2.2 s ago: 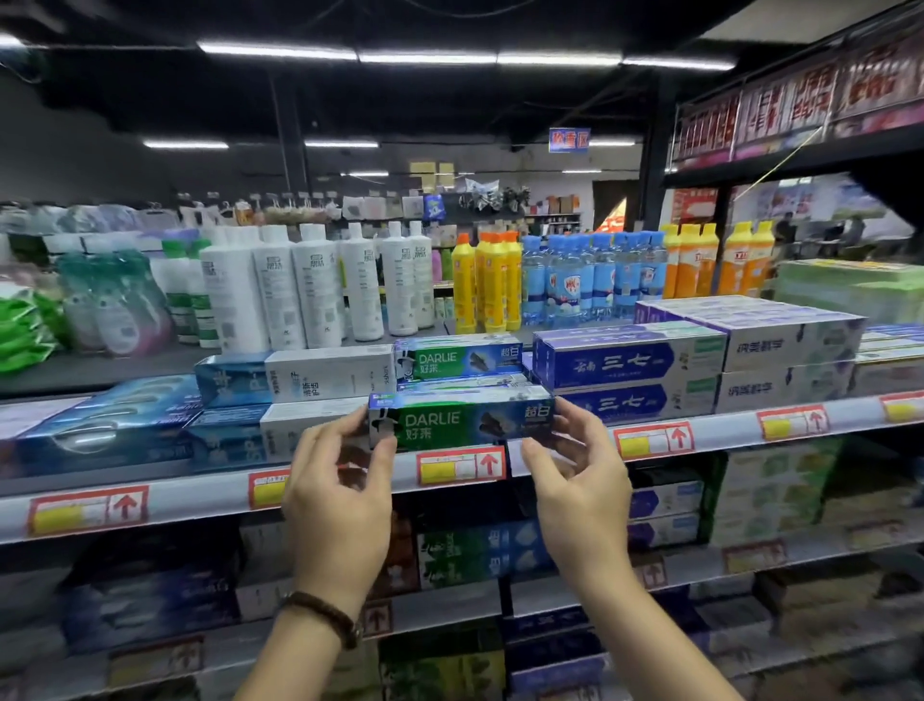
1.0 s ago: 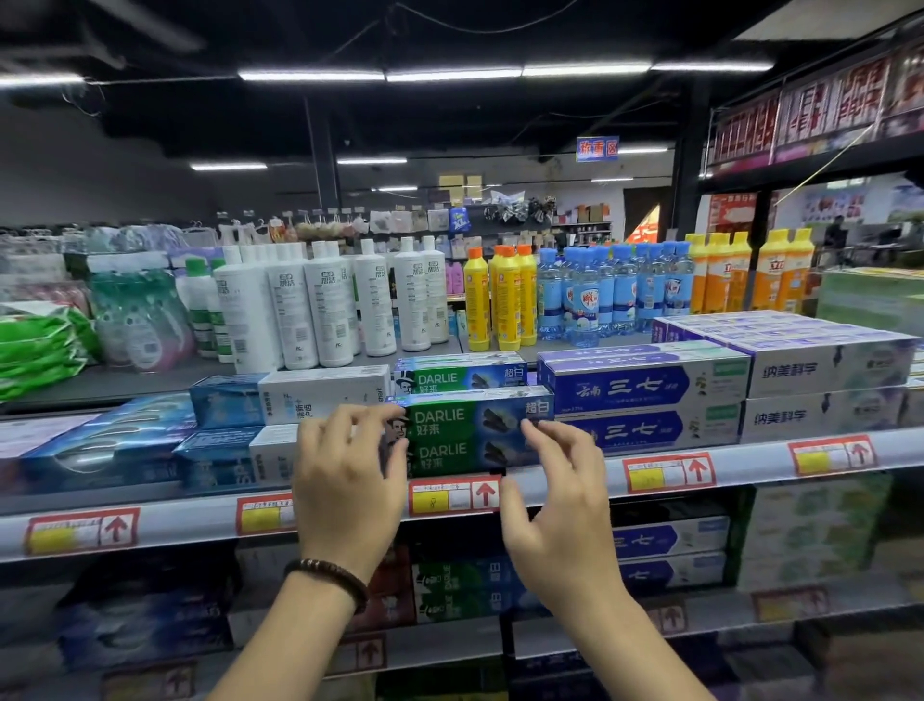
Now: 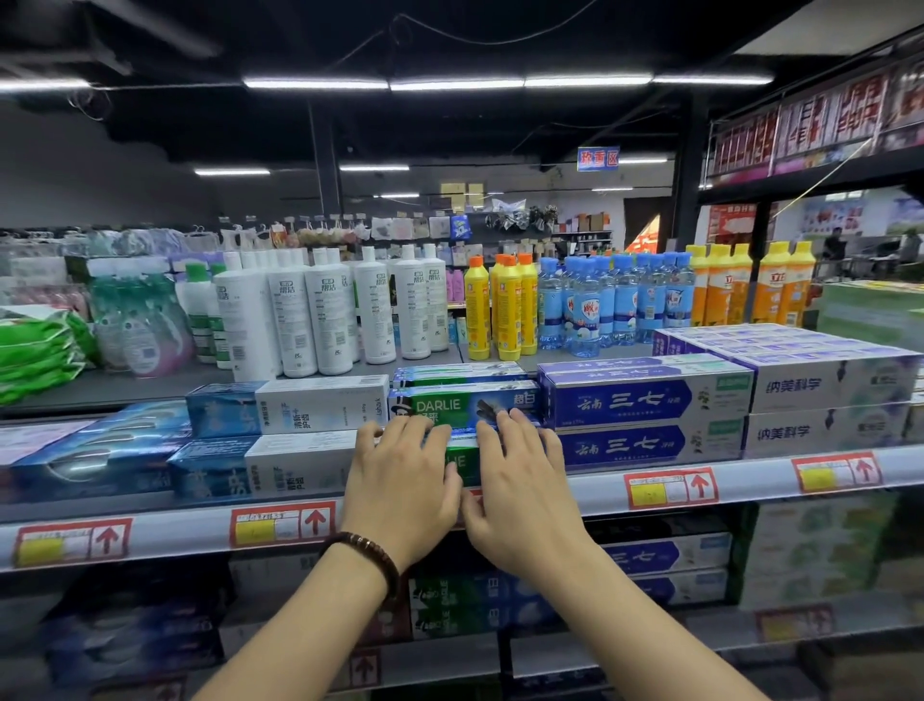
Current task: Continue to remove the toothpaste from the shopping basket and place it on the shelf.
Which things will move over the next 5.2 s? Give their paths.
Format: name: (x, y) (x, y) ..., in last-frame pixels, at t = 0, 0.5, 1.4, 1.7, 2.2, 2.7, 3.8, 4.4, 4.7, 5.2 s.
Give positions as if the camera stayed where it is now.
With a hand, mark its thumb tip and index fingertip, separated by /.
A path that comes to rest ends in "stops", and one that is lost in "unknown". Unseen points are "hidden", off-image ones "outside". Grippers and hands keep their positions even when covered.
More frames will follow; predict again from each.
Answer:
left hand: (449, 466)/(443, 445) (447, 452)/(444, 438) (441, 383)/(448, 354) (469, 389)/(461, 342) (447, 415)/(453, 357) (444, 416)/(454, 361) (444, 389)/(448, 362) (319, 590)/(331, 540) outside/(275, 661) outside
right hand: (468, 483)/(487, 421) (459, 472)/(477, 408) (456, 486)/(466, 428) (455, 530)/(463, 472) (488, 600)/(486, 534) (481, 611)/(481, 547) (454, 630)/(456, 565) (380, 700)/(394, 632) outside outside

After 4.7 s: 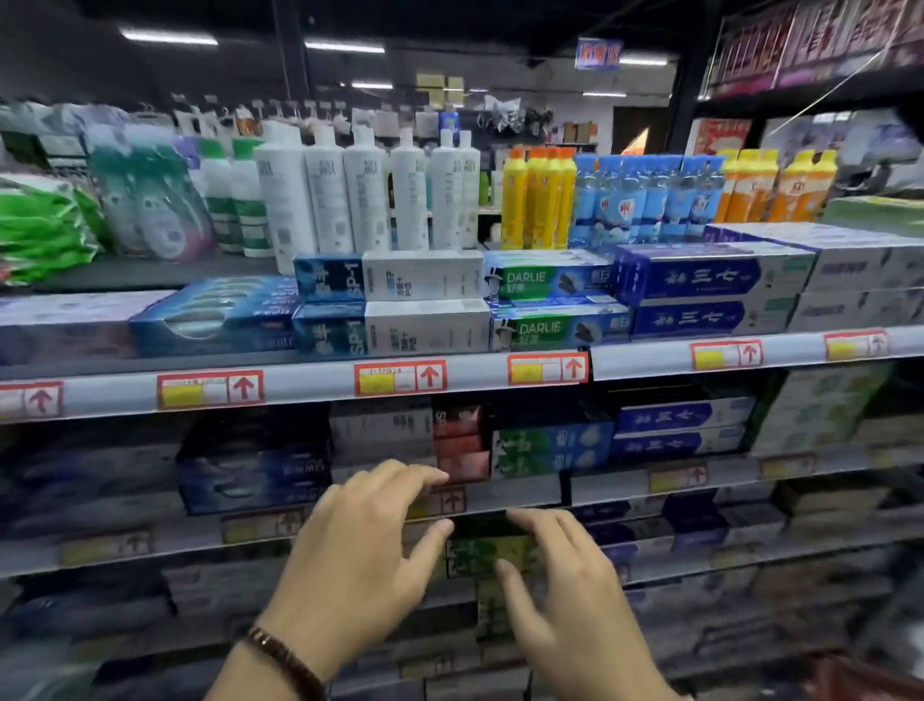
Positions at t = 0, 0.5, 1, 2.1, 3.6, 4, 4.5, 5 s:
left hand: (457, 513)/(452, 464) outside/(416, 681) outside outside outside outside outside outside
right hand: (500, 560)/(499, 511) (488, 695)/(492, 650) outside outside outside outside outside outside

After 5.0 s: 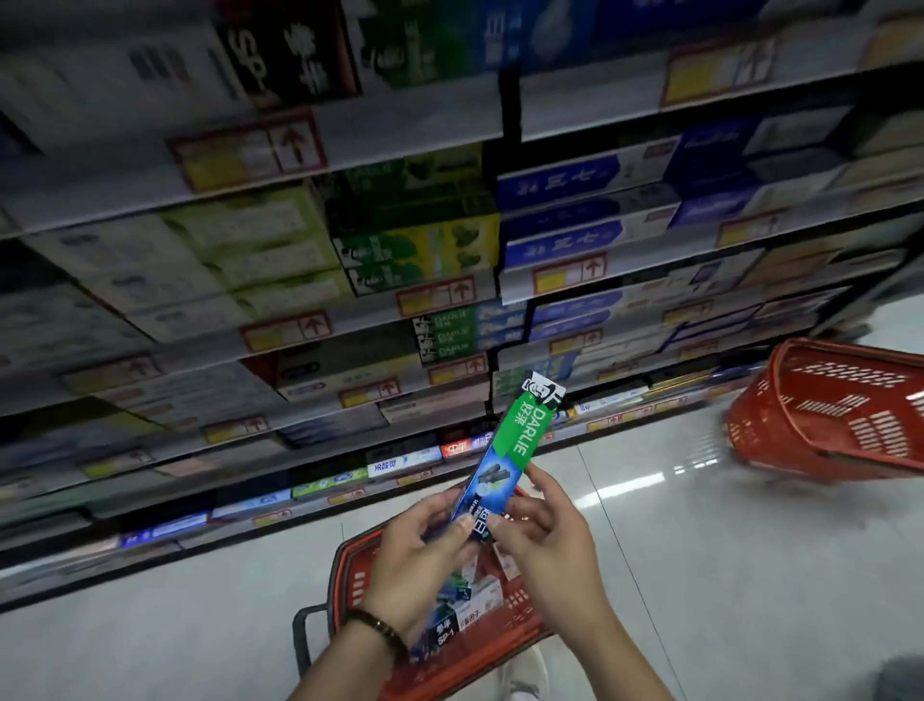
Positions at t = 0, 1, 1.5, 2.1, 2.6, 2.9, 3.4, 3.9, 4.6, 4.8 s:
green and blue Darlie toothpaste box: (505, 457) (496, 297) (425, 226) (373, 41) outside hidden hidden hidden hidden hidden
left hand: (469, 528)/(465, 503) (420, 318)/(425, 298) (353, 170)/(356, 158) outside unknown
right hand: (492, 524)/(516, 465) (541, 411)/(542, 305) (543, 336)/(515, 260) (592, 79)/(526, 14) outside unknown

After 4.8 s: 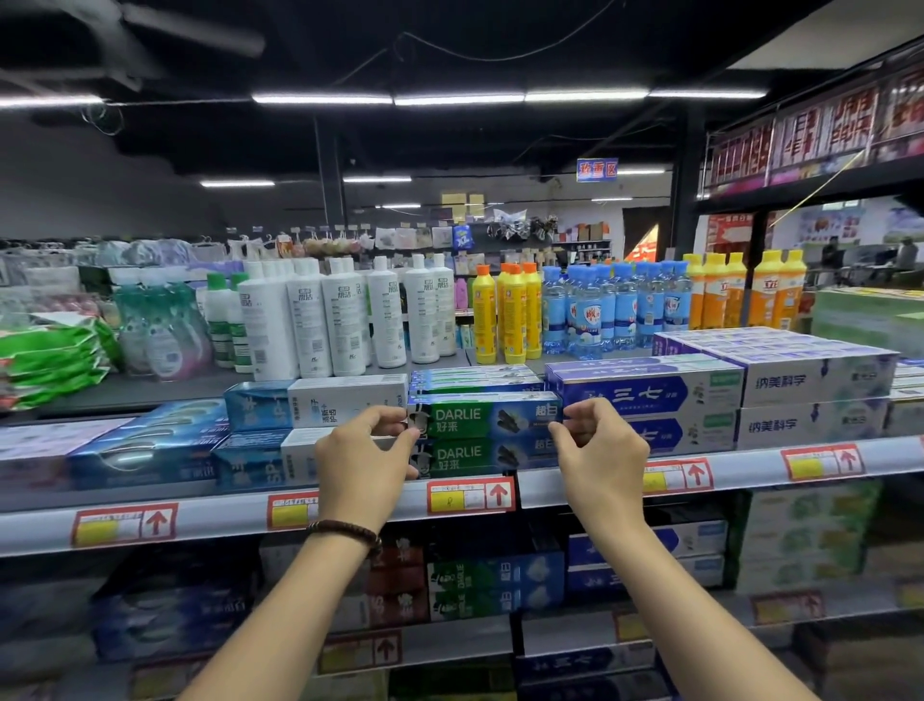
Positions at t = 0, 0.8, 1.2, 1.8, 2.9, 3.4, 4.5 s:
left hand: (413, 428)/(408, 417) (442, 463)/(435, 431) (469, 467)/(449, 428) (452, 482)/(442, 433) (466, 457)/(439, 411) (464, 460)/(439, 417) (399, 517)/(403, 499)
right hand: (555, 424)/(567, 419) (526, 465)/(534, 430) (508, 473)/(524, 422) (505, 479)/(522, 431) (494, 458)/(517, 413) (495, 456)/(520, 411) (495, 501)/(492, 484)

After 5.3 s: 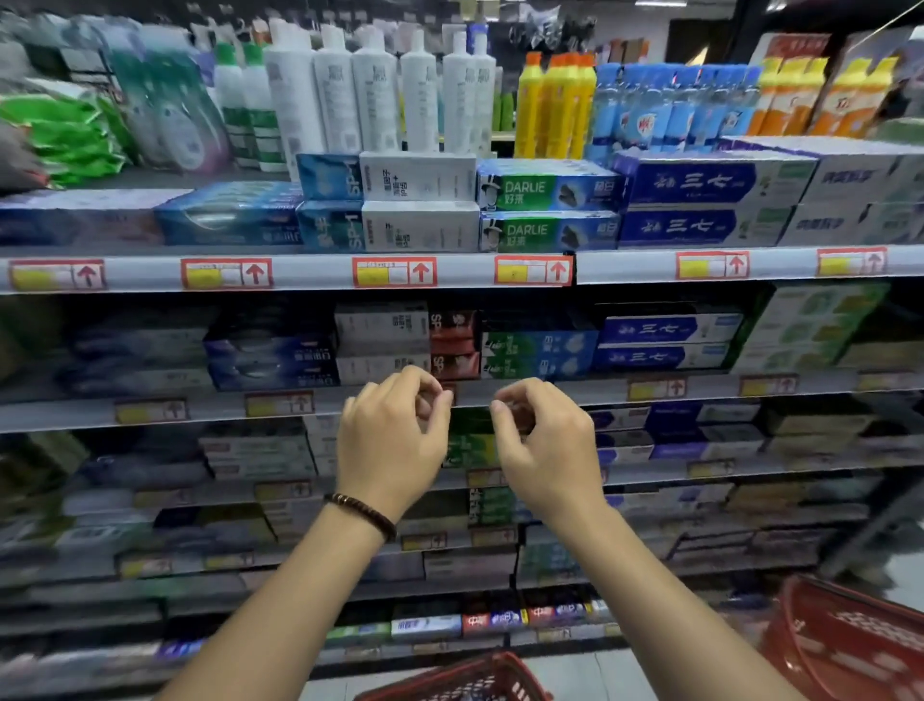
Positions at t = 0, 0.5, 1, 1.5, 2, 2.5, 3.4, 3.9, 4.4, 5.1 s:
left hand: (445, 395)/(437, 403) (440, 500)/(429, 503) (397, 578)/(391, 576) (381, 693)/(379, 684) outside outside outside outside outside outside
right hand: (499, 401)/(499, 404) (489, 497)/(491, 497) (454, 581)/(454, 582) (465, 695)/(465, 685) outside outside outside outside outside outside

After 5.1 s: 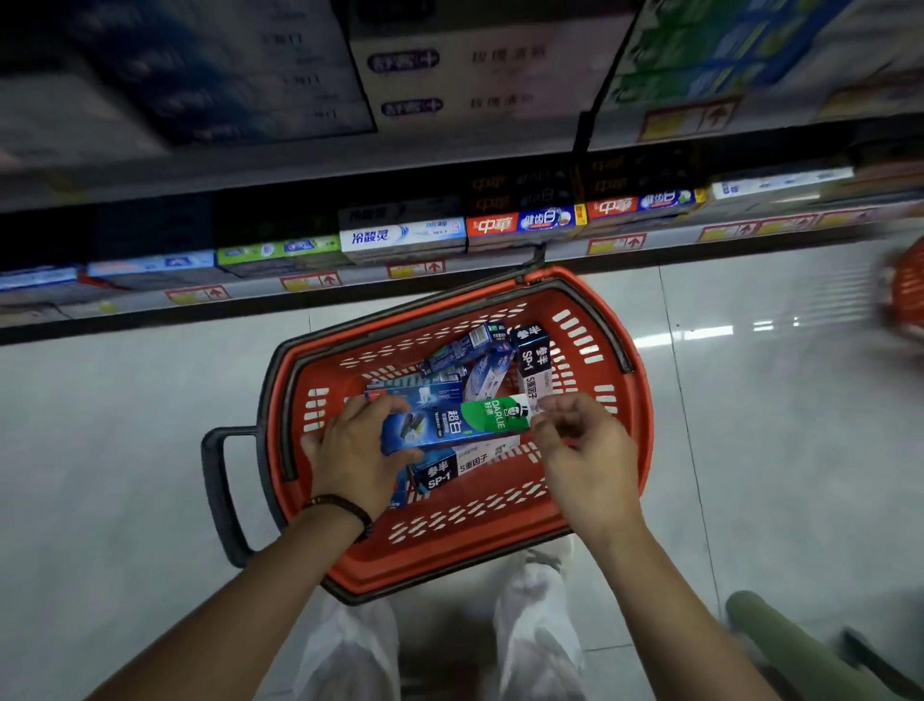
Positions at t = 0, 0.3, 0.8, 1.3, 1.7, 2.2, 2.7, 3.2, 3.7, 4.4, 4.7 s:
green and blue Darlie toothpaste box: (458, 422) (473, 394) (559, 368) hidden hidden hidden hidden hidden hidden hidden hidden
left hand: (421, 449)/(407, 411) (426, 429)/(406, 384) (430, 454)/(394, 310) unknown
right hand: (544, 414)/(543, 407) (578, 374)/(590, 351) (783, 326)/(827, 280) unknown

